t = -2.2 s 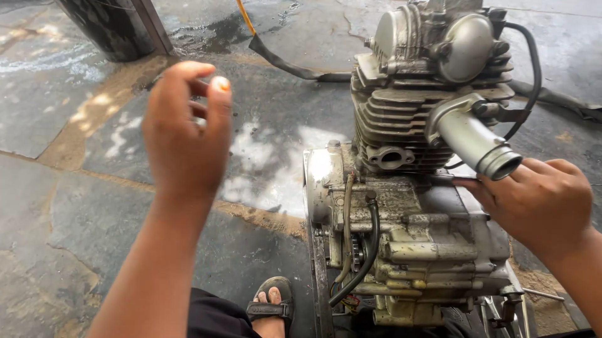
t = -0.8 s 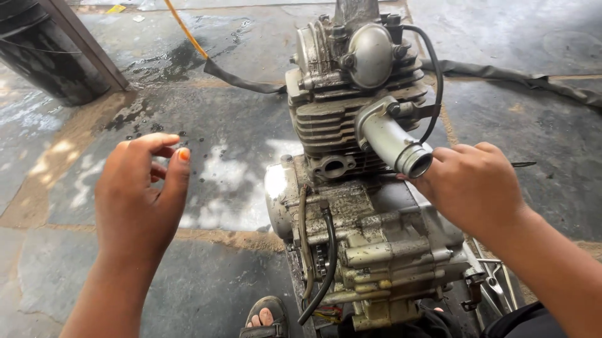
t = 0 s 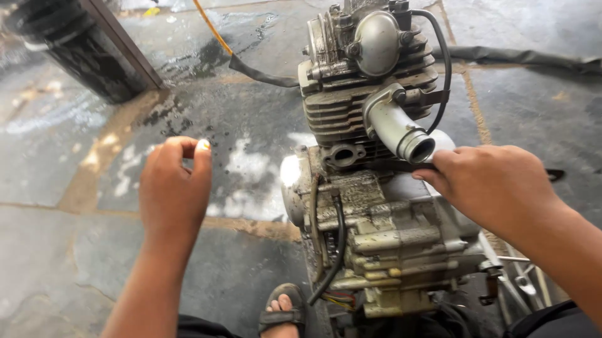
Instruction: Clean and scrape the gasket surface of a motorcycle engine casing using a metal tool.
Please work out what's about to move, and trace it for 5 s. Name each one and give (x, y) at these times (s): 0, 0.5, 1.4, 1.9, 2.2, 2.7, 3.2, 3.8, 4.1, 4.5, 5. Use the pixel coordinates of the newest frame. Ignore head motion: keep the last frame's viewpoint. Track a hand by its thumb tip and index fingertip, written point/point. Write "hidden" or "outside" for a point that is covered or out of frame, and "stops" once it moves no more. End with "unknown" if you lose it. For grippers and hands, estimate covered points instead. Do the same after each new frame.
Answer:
flat dark metal scraper blade: (466, 170) (476, 177) (447, 173) (480, 170) (466, 182) (483, 181) (506, 179) (484, 187) (481, 187) (487, 184) (474, 188)
left hand: (204, 146)/(196, 150) (218, 149)/(211, 153) (315, 172)/(307, 166) (313, 203)/(304, 186) (324, 224)/(330, 198) (325, 219)/(334, 192) (322, 209)/(326, 194) (318, 190)/(316, 153) (332, 176)/(321, 148) (327, 155)/(323, 137) (330, 156)/(327, 138)
right hand: (420, 174)/(454, 177) (415, 179)/(445, 182) (433, 175)/(417, 162) (456, 181)/(457, 175) (466, 192)/(464, 186) (494, 220)/(474, 209) (482, 177)/(490, 166) (444, 186)/(466, 185) (437, 185)/(452, 176) (433, 182)/(449, 177) (426, 190)/(441, 181)

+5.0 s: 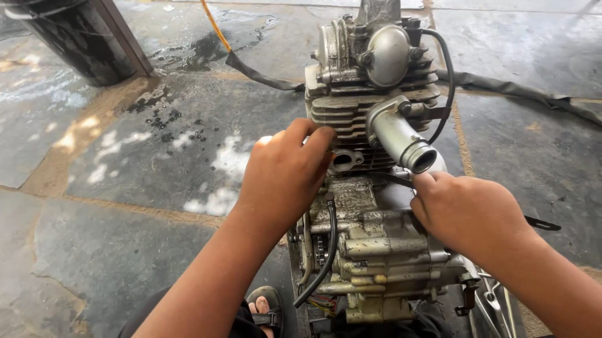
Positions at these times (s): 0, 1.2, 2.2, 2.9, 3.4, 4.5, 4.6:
flat dark metal scraper blade: (466, 200) (470, 178) hidden (483, 231) (494, 264) outside outside
left hand: (330, 157)/(329, 138) (335, 178)/(330, 149) (309, 201)/(309, 175) (315, 210)/(310, 187) (345, 239)/(336, 218) (386, 263)/(342, 217) (414, 260)/(361, 204)
right hand: (420, 198)/(435, 191) (411, 176)/(424, 176) (478, 208)/(466, 188) (496, 236)/(475, 210) (521, 262)/(505, 244) outside outside/(601, 175)

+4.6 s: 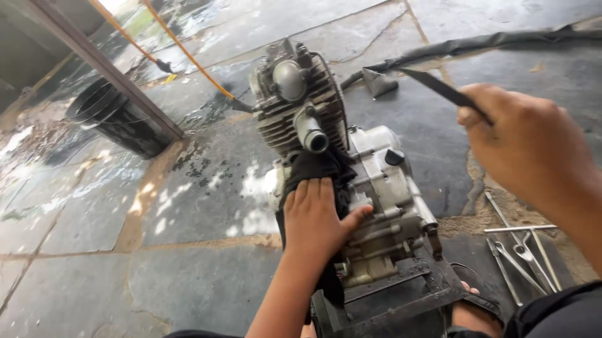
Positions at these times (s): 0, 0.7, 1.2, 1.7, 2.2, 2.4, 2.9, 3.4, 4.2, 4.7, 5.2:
flat dark metal scraper blade: (470, 106) (553, 46) (509, 65) (434, 139) (436, 171) (441, 204) (432, 275) (456, 275) (462, 283) (483, 217) (458, 273)
black cloth rag: (318, 197) (338, 233) (346, 233) (240, 226) (244, 240) (252, 232) (290, 210) (302, 209) (305, 212) (299, 220) (300, 225)
left hand: (365, 205)/(320, 176) (342, 256)/(349, 246) (339, 198)/(335, 193) (213, 193)/(203, 201) (225, 207)/(213, 215) (250, 188)/(238, 197) (329, 195)/(308, 194) (334, 192)/(311, 195) (334, 192)/(311, 194) (340, 206)/(312, 193) (342, 207)/(317, 189)
right hand: (465, 110)/(468, 100) (536, 47)/(532, 44) (490, 78)/(488, 69) (426, 149)/(426, 134) (432, 171)/(427, 164) (432, 197)/(427, 188) (434, 279)/(435, 267) (450, 266)/(446, 254) (449, 268)/(451, 245) (454, 233)/(435, 214) (444, 277)/(433, 251)

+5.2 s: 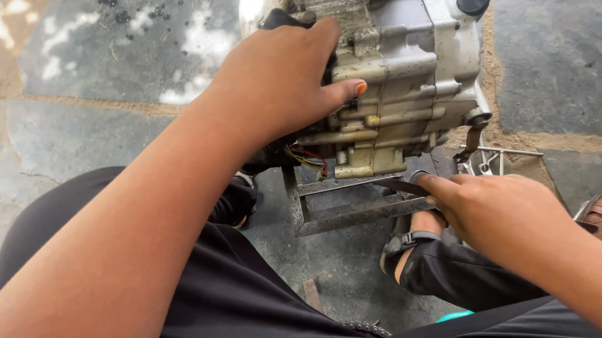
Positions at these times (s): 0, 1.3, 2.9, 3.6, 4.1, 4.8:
flat dark metal scraper blade: (461, 202) (400, 243) (403, 226) (405, 223) (401, 257) hidden
black cloth rag: (277, 108) (263, 144) hidden hidden hidden hidden
right hand: (444, 204)/(435, 173) (388, 229)/(395, 210) (386, 217)/(397, 196) (386, 214)/(401, 193) (383, 231)/(391, 216) (458, 242)/(436, 216)

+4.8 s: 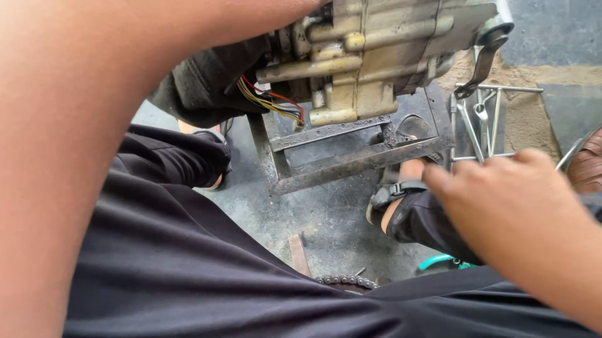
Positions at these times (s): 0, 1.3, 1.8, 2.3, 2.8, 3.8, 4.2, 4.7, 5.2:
flat dark metal scraper blade: hidden (402, 197) (390, 189) (395, 204) (418, 231) (403, 210) (408, 209) (401, 212) (413, 204)
black cloth rag: hidden hidden hidden hidden (230, 103) (242, 88) (241, 102) (248, 97) (242, 104)
right hand: (465, 200)/(442, 172) (384, 191)/(390, 126) (381, 200)/(392, 129) (378, 195)/(387, 126) (385, 203)/(373, 146) (386, 195)/(389, 135) (388, 195)/(389, 135) (384, 194)/(389, 136) (390, 186)/(404, 172)

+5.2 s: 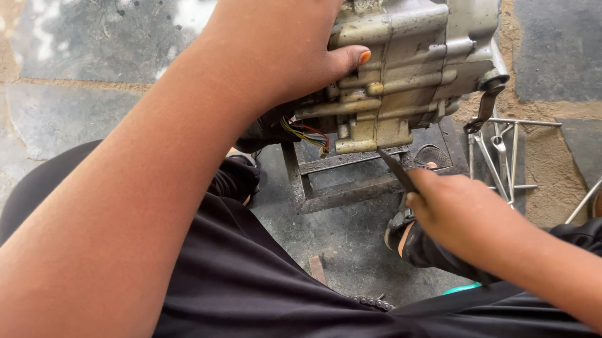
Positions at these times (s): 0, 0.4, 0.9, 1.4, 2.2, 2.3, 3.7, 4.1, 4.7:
flat dark metal scraper blade: (433, 216) (416, 222) (433, 205) (423, 227) outside outside outside outside (524, 102)
black cloth rag: (266, 127) (270, 124) (267, 120) (269, 72) (288, 51) (300, 58) (334, 65) (318, 72) (291, 64)
left hand: (358, 60)/(330, 12) (359, 58)/(330, 13) (356, 56)/outside (359, 45)/outside (334, 10)/outside outside (394, 12)/outside (394, 17)/outside (393, 18)/outside
right hand: (409, 199)/(421, 185) (394, 199)/(410, 188) (406, 191)/(411, 180) (401, 196)/(408, 185) outside outside/(554, 21) (522, 22)/(537, 52) (516, 12)/(544, 32) (491, 45)/(509, 82)

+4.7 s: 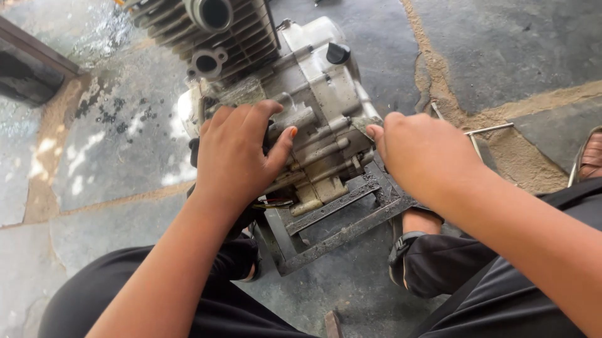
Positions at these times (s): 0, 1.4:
flat dark metal scraper blade: (414, 155) (408, 131)
black cloth rag: (230, 183) (193, 175)
left hand: (290, 135)/(276, 109) (285, 142)/(263, 108)
right hand: (371, 126)/(402, 141) (405, 67)/(400, 70)

